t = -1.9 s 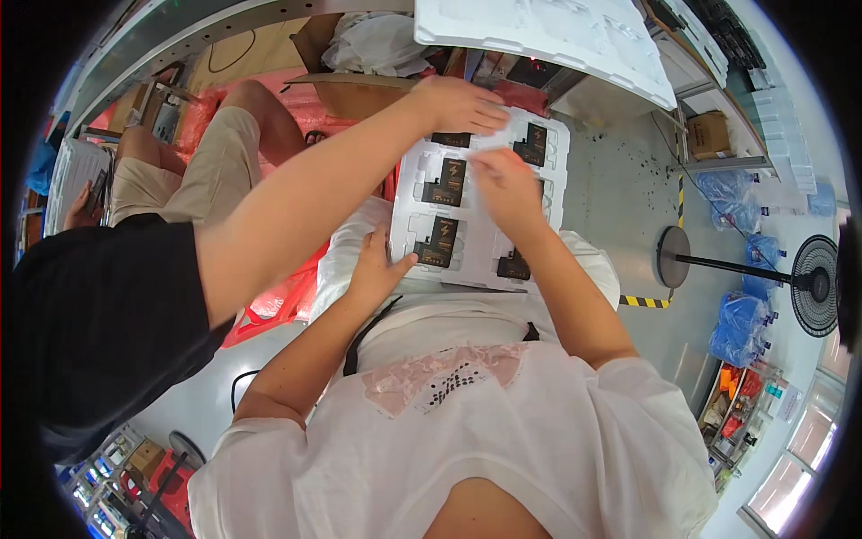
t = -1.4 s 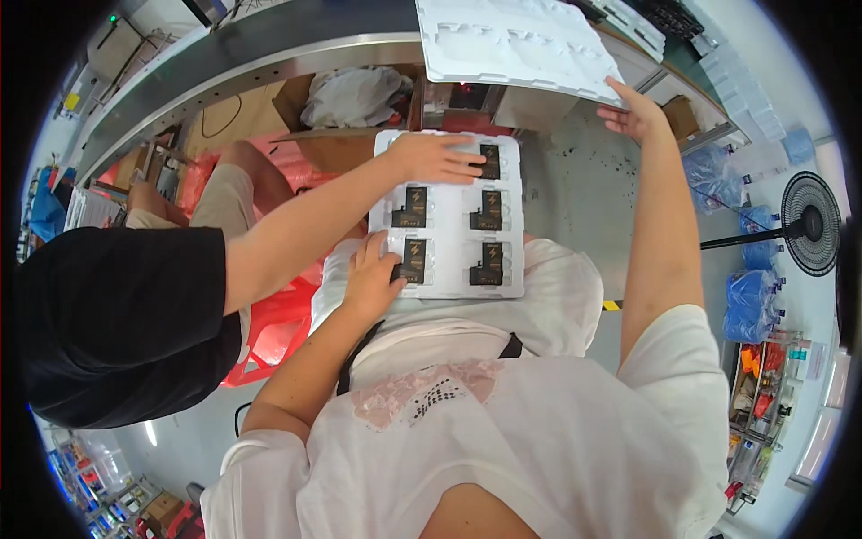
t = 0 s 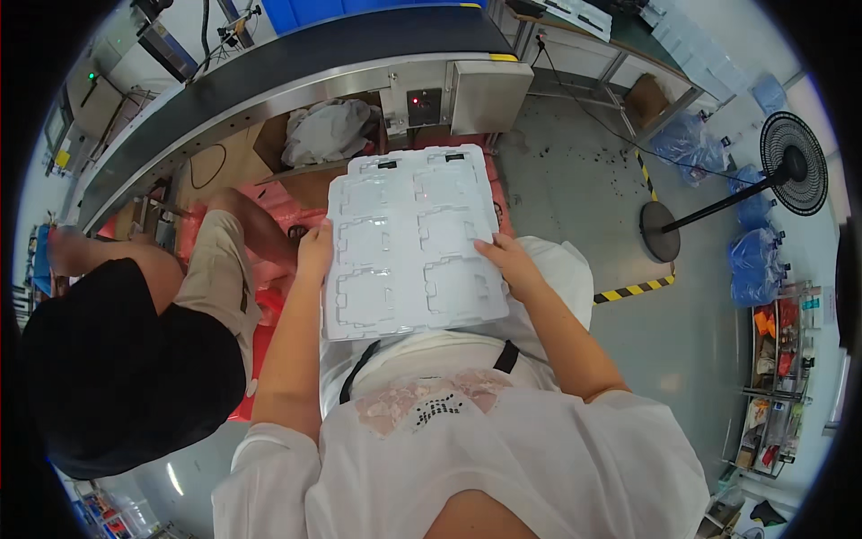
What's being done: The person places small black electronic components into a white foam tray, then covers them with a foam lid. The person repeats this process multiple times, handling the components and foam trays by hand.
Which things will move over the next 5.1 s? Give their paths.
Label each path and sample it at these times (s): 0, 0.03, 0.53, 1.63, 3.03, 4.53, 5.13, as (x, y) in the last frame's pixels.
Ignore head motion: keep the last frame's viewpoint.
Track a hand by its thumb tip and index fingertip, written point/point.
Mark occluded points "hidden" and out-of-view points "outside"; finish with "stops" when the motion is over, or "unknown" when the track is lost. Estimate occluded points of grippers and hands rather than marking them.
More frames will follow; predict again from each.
white six-pocket tray: (412, 248) (413, 246) (425, 234) (428, 230) (439, 220) (429, 219) (424, 227)
left hand: (328, 218)/(336, 232) (332, 216)/(337, 231) (364, 249)/(345, 230) (380, 285)/(372, 276) (473, 251)/(429, 210) (475, 198)/(446, 182) (487, 178)/(475, 150)
right hand: (483, 242)/(472, 248) (478, 239)/(471, 244) (489, 236)/(501, 244) (493, 272)/(496, 266) (513, 245)/(501, 237) (500, 225)/(496, 202) (480, 10)/outside

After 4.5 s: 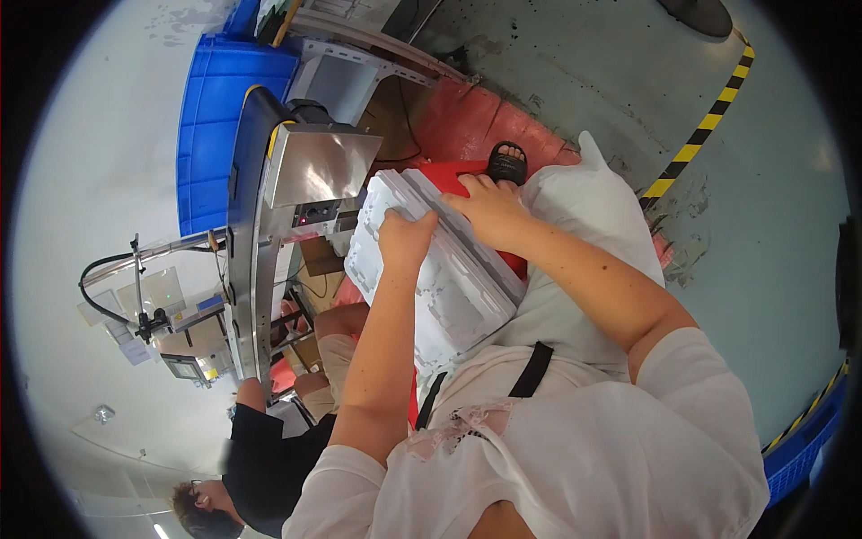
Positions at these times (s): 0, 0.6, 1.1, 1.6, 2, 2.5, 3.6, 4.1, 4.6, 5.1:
black L-shaped battery: hidden (238, 133) (219, 129) (414, 209) (419, 207) (386, 226) stops
black L-shaped battery: hidden (224, 211) (227, 212) (230, 213) (364, 259) (381, 255) (363, 265) stops
black L-shaped battery: hidden (204, 309) (204, 309) (204, 309) (204, 309) (204, 309) (429, 264) (421, 265) stops
black L-shaped battery: hidden (214, 320) (214, 320) (214, 320) (214, 320) (214, 320) (238, 244) (399, 298) (388, 305) (388, 305)
black L-shaped battery: hidden hidden hidden hidden (223, 345) (223, 345) hidden hidden (262, 83) (294, 246)
black L-shaped battery: hidden hidden hidden hidden hidden (225, 324) (225, 324) (225, 324) (225, 324) (283, 326)
left hand: (433, 213)/(405, 218) (374, 250)/(354, 225) (259, 148)/(253, 135) (215, 219)/(217, 199) (344, 251)/(351, 242) (373, 246)/(352, 240) (216, 223)/(217, 209) (396, 286)/(390, 277) (357, 289)/(339, 278) (245, 167)/(239, 151)
right hand: (476, 214)/(452, 197) (239, 113)/(218, 95) (222, 115)/(224, 103) (399, 197)/(393, 193) (407, 195)/(394, 192) (218, 117)/(218, 81) (445, 249)/(429, 233) (389, 237)/(361, 224) (270, 69)/(284, 44) (305, 219)/(300, 202)

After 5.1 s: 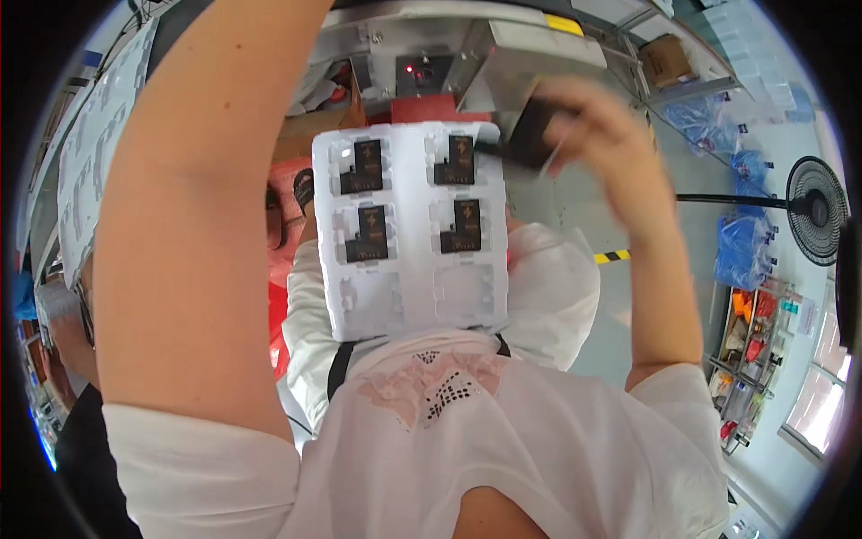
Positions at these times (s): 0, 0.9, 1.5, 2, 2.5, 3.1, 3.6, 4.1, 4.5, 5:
white six-pocket tray: (97, 148) (97, 148) (97, 148) (97, 148) (463, 7) outside (387, 59) (281, 257) (334, 234) (336, 210)
black L-shaped battery: (531, 136) (466, 281) (467, 281) (467, 290) stops
black L-shaped battery: (166, 162) (372, 283) (369, 283) (371, 279) (378, 280) (378, 280) (378, 280) (378, 280) hidden hidden
left hand: outside (375, 279)/(369, 252) (354, 301)/(348, 292) (366, 301)/(358, 291) (361, 298)/(311, 247) (367, 288)/(343, 261) (214, 206)/(266, 163) (195, 336)/(227, 311) (234, 272)/(259, 261) (246, 238)/(256, 234)
right hand: (554, 131)/(538, 97) (465, 312)/(457, 292) (467, 310)/(459, 292) (473, 274)/(466, 255) (559, 67)/(532, 20) (569, 105)/(571, 67) (360, 377)/(341, 345) (430, 205)/(437, 166) (442, 214)/(436, 203) (451, 204)/(450, 179)

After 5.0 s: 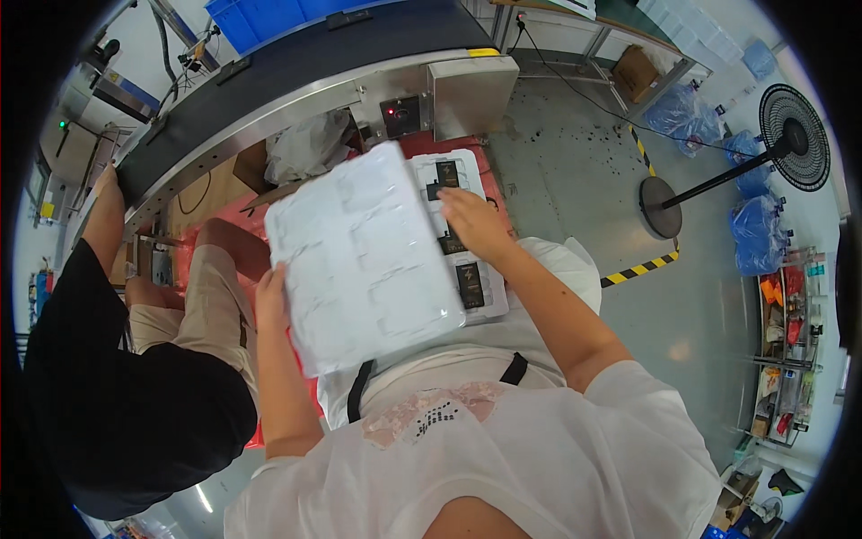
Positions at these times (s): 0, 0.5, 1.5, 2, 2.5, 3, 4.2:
white six-pocket tray: (361, 261) (402, 259) (404, 256) (415, 254) (361, 273) (369, 274) (372, 272)
black L-shaped battery: (444, 177) hidden hidden hidden (451, 183) (459, 187) (448, 181)
black L-shaped battery: (347, 19) (347, 19) (386, 172) (288, 228) stops
left hand: (279, 263)/(288, 264) (329, 253)/(324, 260) (322, 201)/(303, 189) (355, 254)/(348, 258) (281, 284)/(288, 289) (292, 276)/(296, 282) (296, 273)/(300, 280)
right hand: (443, 215)/(441, 197) (506, 121)/(502, 108) (393, 170)/(388, 158) (380, 174)/(371, 159) (452, 175)/(466, 170) (450, 168)/(468, 163) (461, 196)/(449, 184)

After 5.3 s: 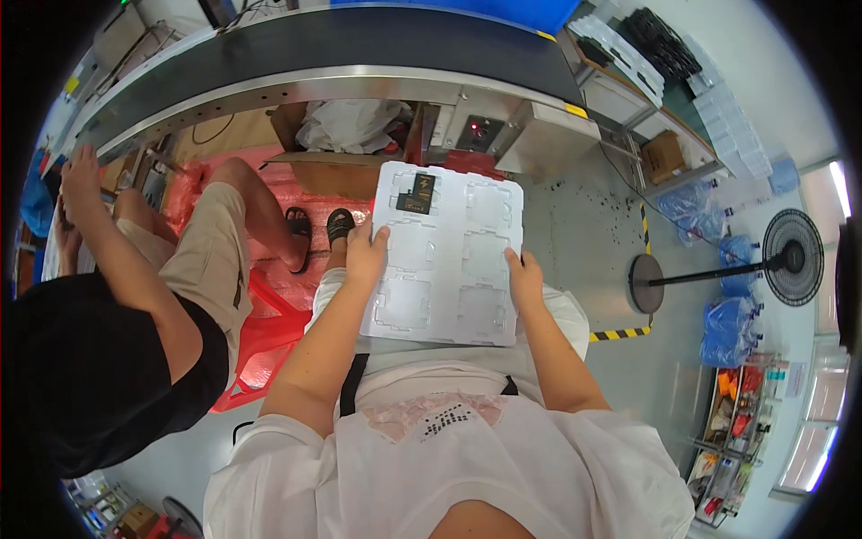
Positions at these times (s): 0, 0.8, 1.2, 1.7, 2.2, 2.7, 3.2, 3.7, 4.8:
black L-shaped battery: hidden hidden hidden hidden hidden (438, 248) (473, 227) (489, 207) (490, 209)
left hand: (381, 229)/(370, 218) (399, 238)/(374, 218) (388, 267)/(371, 248) (382, 304)/(375, 287) (410, 263)/(413, 245) (375, 282)/(369, 260) (416, 250)/(427, 228) (413, 254)/(424, 237) (395, 262)/(367, 227)
right hand: (508, 250)/(515, 250) (433, 192)/(443, 188) (424, 232)/(427, 208) (468, 186)/(475, 162) (457, 257)/(464, 209) (436, 271)/(449, 221) (478, 250)/(480, 204) (499, 224)/(497, 188) (491, 280)/(486, 255)

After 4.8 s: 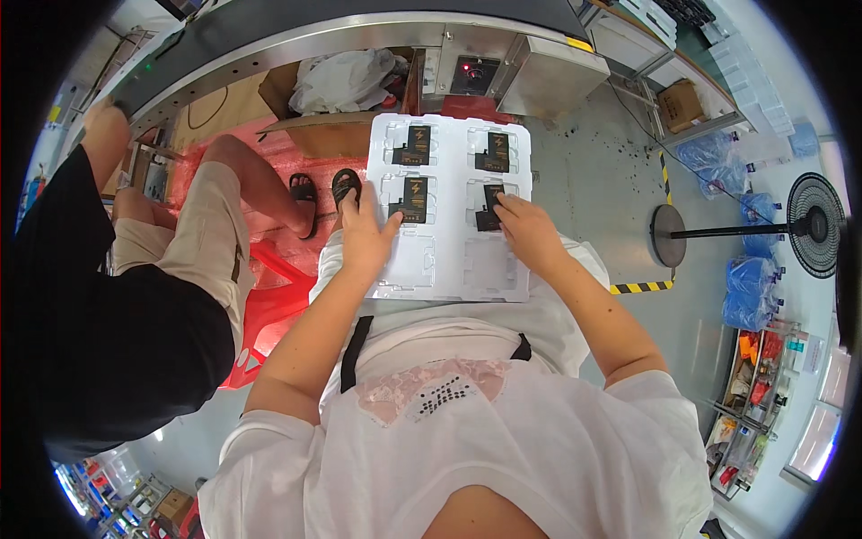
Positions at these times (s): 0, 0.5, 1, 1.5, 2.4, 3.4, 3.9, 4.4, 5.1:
black L-shaped battery: (167, 44) (167, 44) (167, 44) outside outside (489, 264) stops
black L-shaped battery: hidden hidden (137, 67) (137, 67) (137, 67) (413, 207) (411, 260) stops
left hand: (397, 217)/(364, 183) (394, 218)/(379, 189) (405, 222)/(393, 192) (422, 226)/(416, 197) outside (413, 166)/(410, 168) (406, 237)/(387, 208) (420, 240)/(388, 198) (408, 250)/(409, 231)
right hand: (501, 231)/(494, 203) (475, 228)/(487, 203) (487, 224)/(495, 203) (484, 224)/(491, 212) outside (488, 278)/(480, 259) (488, 280)/(484, 259) (489, 279)/(483, 258) (522, 120)/(539, 66)

